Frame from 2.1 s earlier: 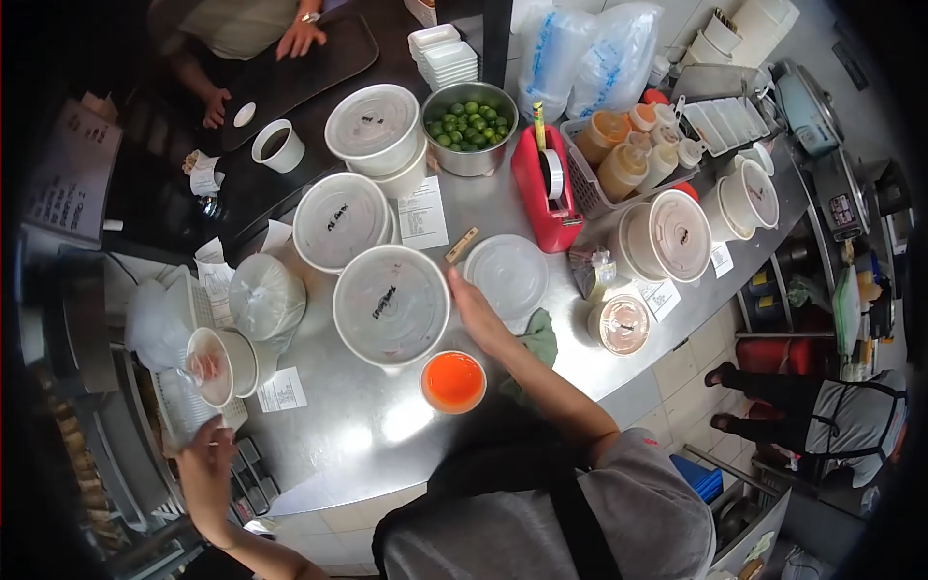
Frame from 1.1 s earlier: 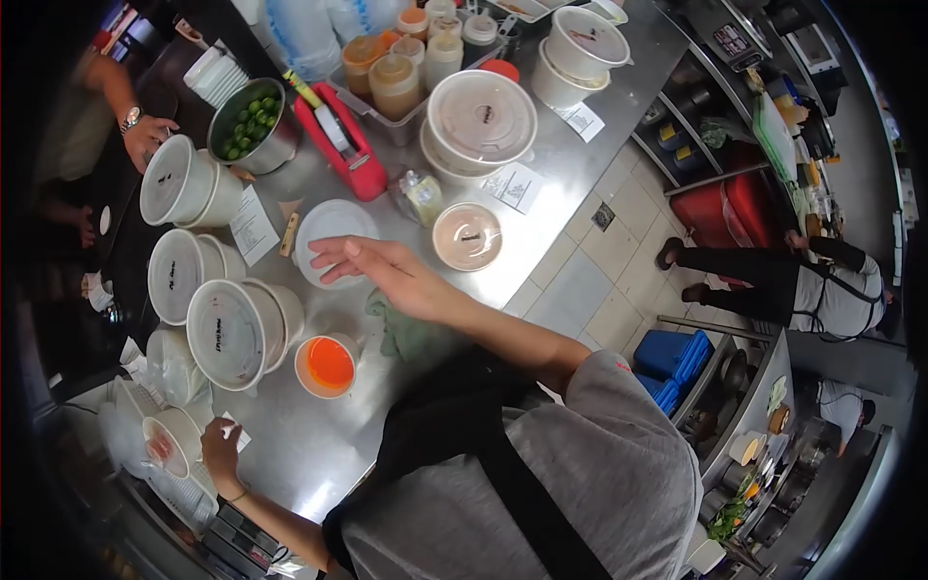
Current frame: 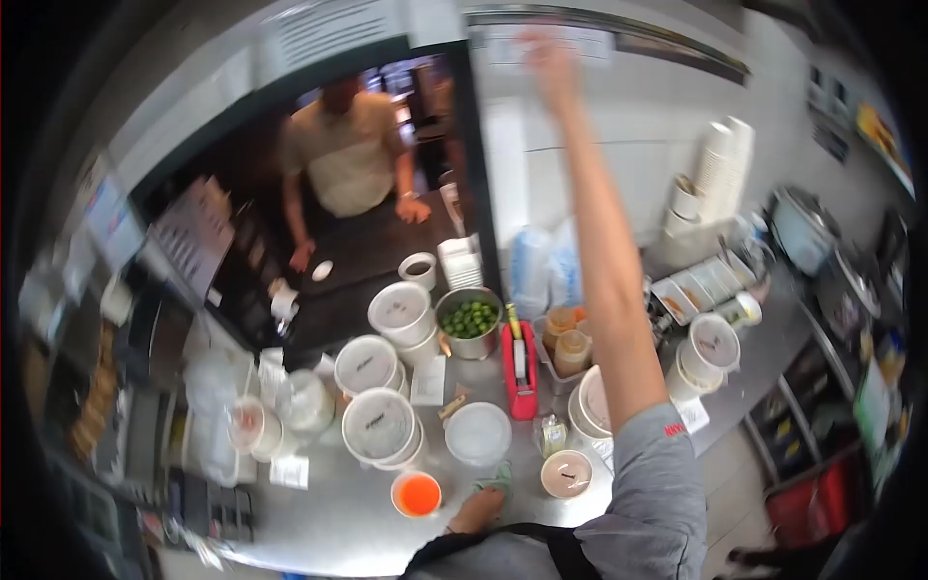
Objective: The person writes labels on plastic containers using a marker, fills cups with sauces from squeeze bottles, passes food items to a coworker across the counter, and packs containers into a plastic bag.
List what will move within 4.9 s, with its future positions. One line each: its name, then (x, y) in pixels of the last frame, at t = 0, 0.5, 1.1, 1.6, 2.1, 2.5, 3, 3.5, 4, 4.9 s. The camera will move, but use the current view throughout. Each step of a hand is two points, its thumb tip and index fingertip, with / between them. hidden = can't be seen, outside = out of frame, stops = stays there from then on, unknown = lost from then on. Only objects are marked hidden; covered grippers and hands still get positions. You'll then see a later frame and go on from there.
small clear plastic lid: hidden hidden hidden hidden hidden (162, 422) (150, 416) (151, 414) (147, 404) (292, 484)
green cleaning cloth: (496, 478) (488, 497) stops
left hand: (501, 510)/(500, 494) (392, 545)/(403, 537) (200, 444)/(197, 439) (205, 449)/(197, 444) (170, 419)/(160, 415) (174, 430)/(173, 430) (158, 427)/(159, 429) (162, 422)/(160, 419) (150, 401)/(153, 397) (289, 483)/(290, 449)

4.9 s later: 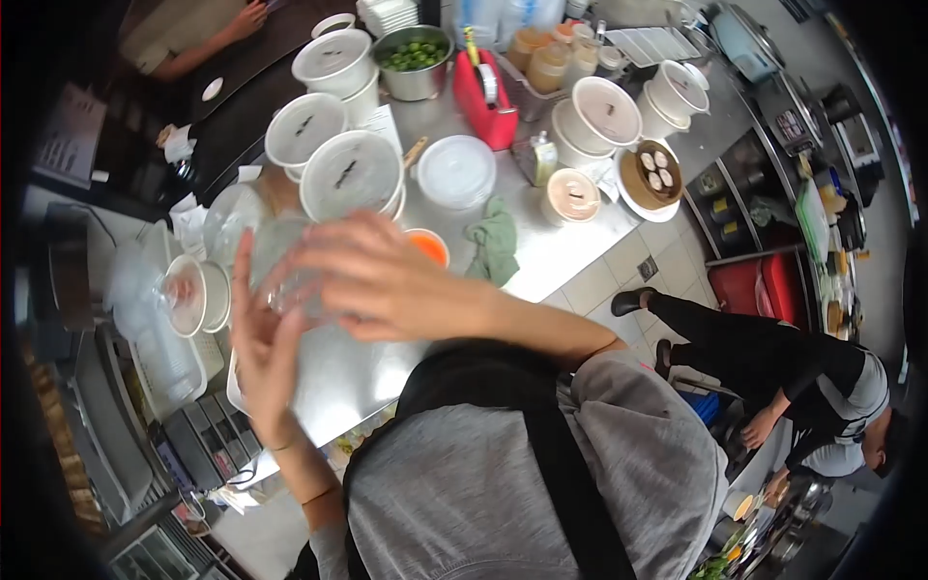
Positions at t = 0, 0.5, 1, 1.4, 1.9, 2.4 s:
small clear plastic lid: (289, 270) (545, 140) (418, 258) (416, 264) stops
white dish of meat with onion rings: (236, 383) (236, 383) (236, 383) (236, 383) (236, 383) (256, 390)
left hand: (275, 292)/(252, 240) (502, 139)/(492, 113) (382, 263)/(387, 248) (382, 260)/(388, 256) (382, 256)/(375, 257) (268, 414)/(256, 421)
right hand: (347, 312)/(340, 294) (558, 107)/(546, 96) (424, 229)/(417, 226) (413, 234)/(405, 225) (401, 230)/(393, 239) (462, 201)/(452, 208)

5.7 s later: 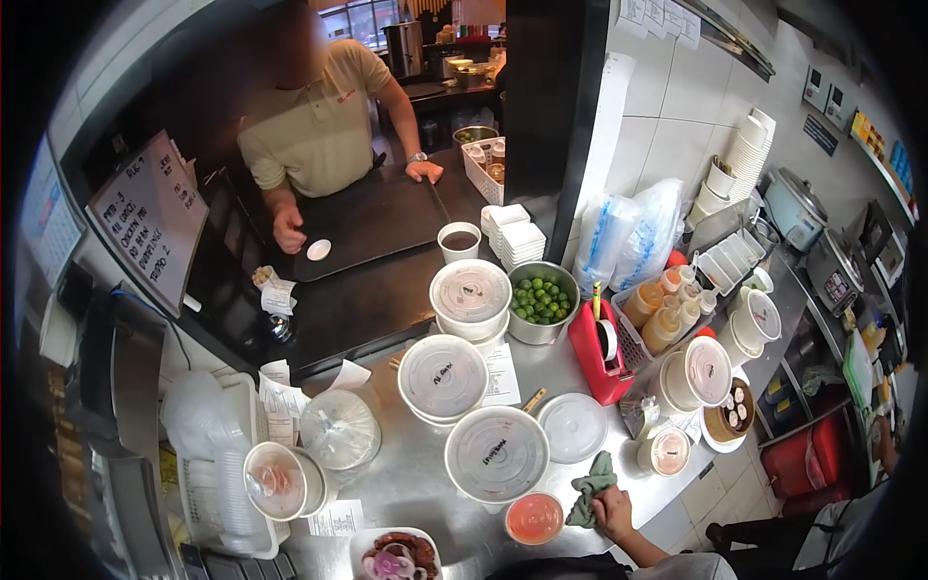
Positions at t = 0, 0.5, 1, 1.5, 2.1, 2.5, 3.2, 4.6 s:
white dish of meat with onion rings: hidden (284, 420) (304, 293) (304, 285) (407, 192) stops
green cleaning cloth: hidden (592, 489) (591, 489) (593, 486) (595, 486) (604, 488) (604, 488) (614, 489)
bamboo dumpling steamer on a white plate: (731, 407) (731, 407) (731, 407) (731, 407) (731, 407) (731, 407) (740, 416) (581, 494)

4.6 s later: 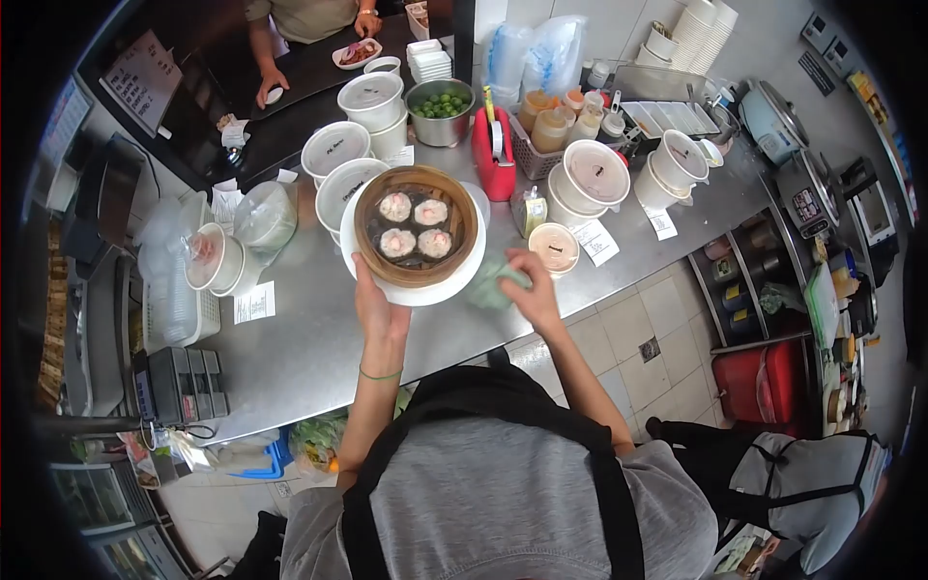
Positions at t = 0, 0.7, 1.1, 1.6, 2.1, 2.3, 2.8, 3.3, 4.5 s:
bamboo dumpling steamer on a white plate: (415, 228) (419, 184) (456, 163) (466, 159) (456, 150) (406, 100) (275, 100) (289, 119) (334, 66)
squeeze bottle of pale brown sauce: (589, 116) (589, 116) (589, 119) (534, 103) (524, 103) (543, 28) (591, 67) (592, 108) (587, 118)
left hand: (358, 252)/(379, 233) (372, 203)/(398, 183) (404, 172)/(429, 159) (410, 165)/(432, 154) (386, 158)/(415, 146) (336, 120)/(371, 104) (244, 118)/(259, 104) (264, 138)/(275, 126) (257, 129)/(247, 136)
right hand: (498, 281)/(500, 268) (570, 142)/(577, 125) (584, 126)/(599, 100) (547, 96)/(522, 76) (532, 118)/(502, 79) (528, 42)/(521, 8) (581, 70)/(588, 44) (579, 107)/(591, 74) (578, 110)/(587, 98)

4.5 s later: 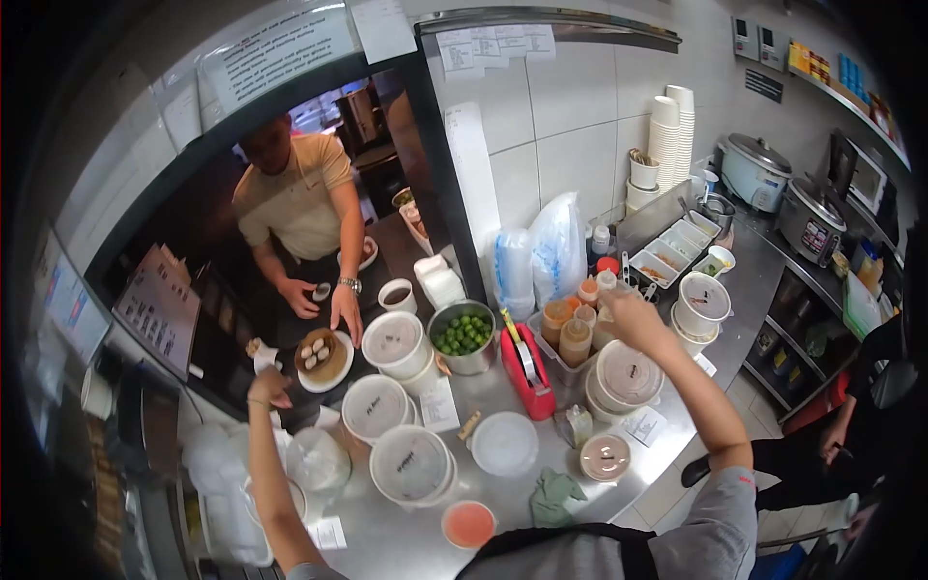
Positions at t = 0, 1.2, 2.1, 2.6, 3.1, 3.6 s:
squeeze bottle of pale brown sauce: (606, 313) (607, 314) (597, 300) (576, 356) (571, 440) (596, 343)
white paper cup with dumplings: hidden (666, 374) (541, 551) (521, 533) (526, 520) (441, 576)
left hand: (290, 379)/(281, 384) (550, 538)/(534, 522) (573, 559)/(512, 543) (558, 544)/(499, 528) (556, 526)/(507, 514) (482, 575)/(424, 576)
right hand: (600, 332)/(604, 311) (683, 368)/(687, 372) (593, 313)/(595, 291) (575, 377)/(571, 336) (557, 486)/(542, 486) (593, 367)/(589, 312)

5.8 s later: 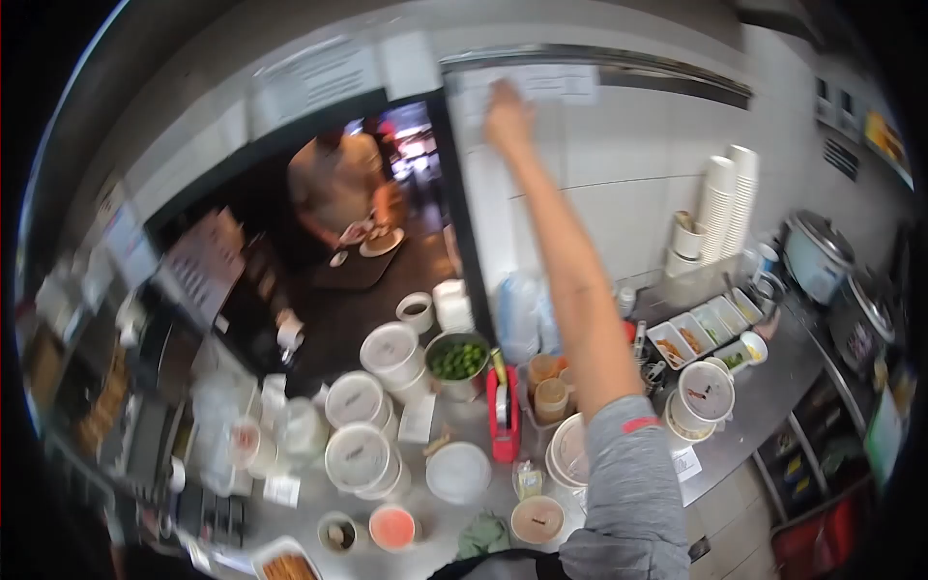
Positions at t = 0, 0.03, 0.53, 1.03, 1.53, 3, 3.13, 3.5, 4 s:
white square dish of fried rolls: (287, 564) (287, 564) (259, 578) (247, 546) (254, 531) (258, 534) (245, 537) (244, 538) (235, 443)
wooden clothespin: hidden hidden hidden hidden hidden (157, 459) (172, 485) (210, 511) (212, 413)
left hand: outside outside outside/(262, 579) (229, 536)/(239, 543) (123, 411)/(118, 415) (150, 476)/(150, 465) (161, 490)/(164, 482) (199, 502)/(201, 499) (179, 450)/(172, 424)
right hand: (497, 101)/(500, 79) (497, 101)/(500, 79) (277, 528)/(262, 517) (252, 514)/(257, 508) (266, 505)/(273, 502) (276, 517)/(269, 508) (256, 511)/(261, 507) (256, 508)/(260, 509) (254, 415)/(258, 418)

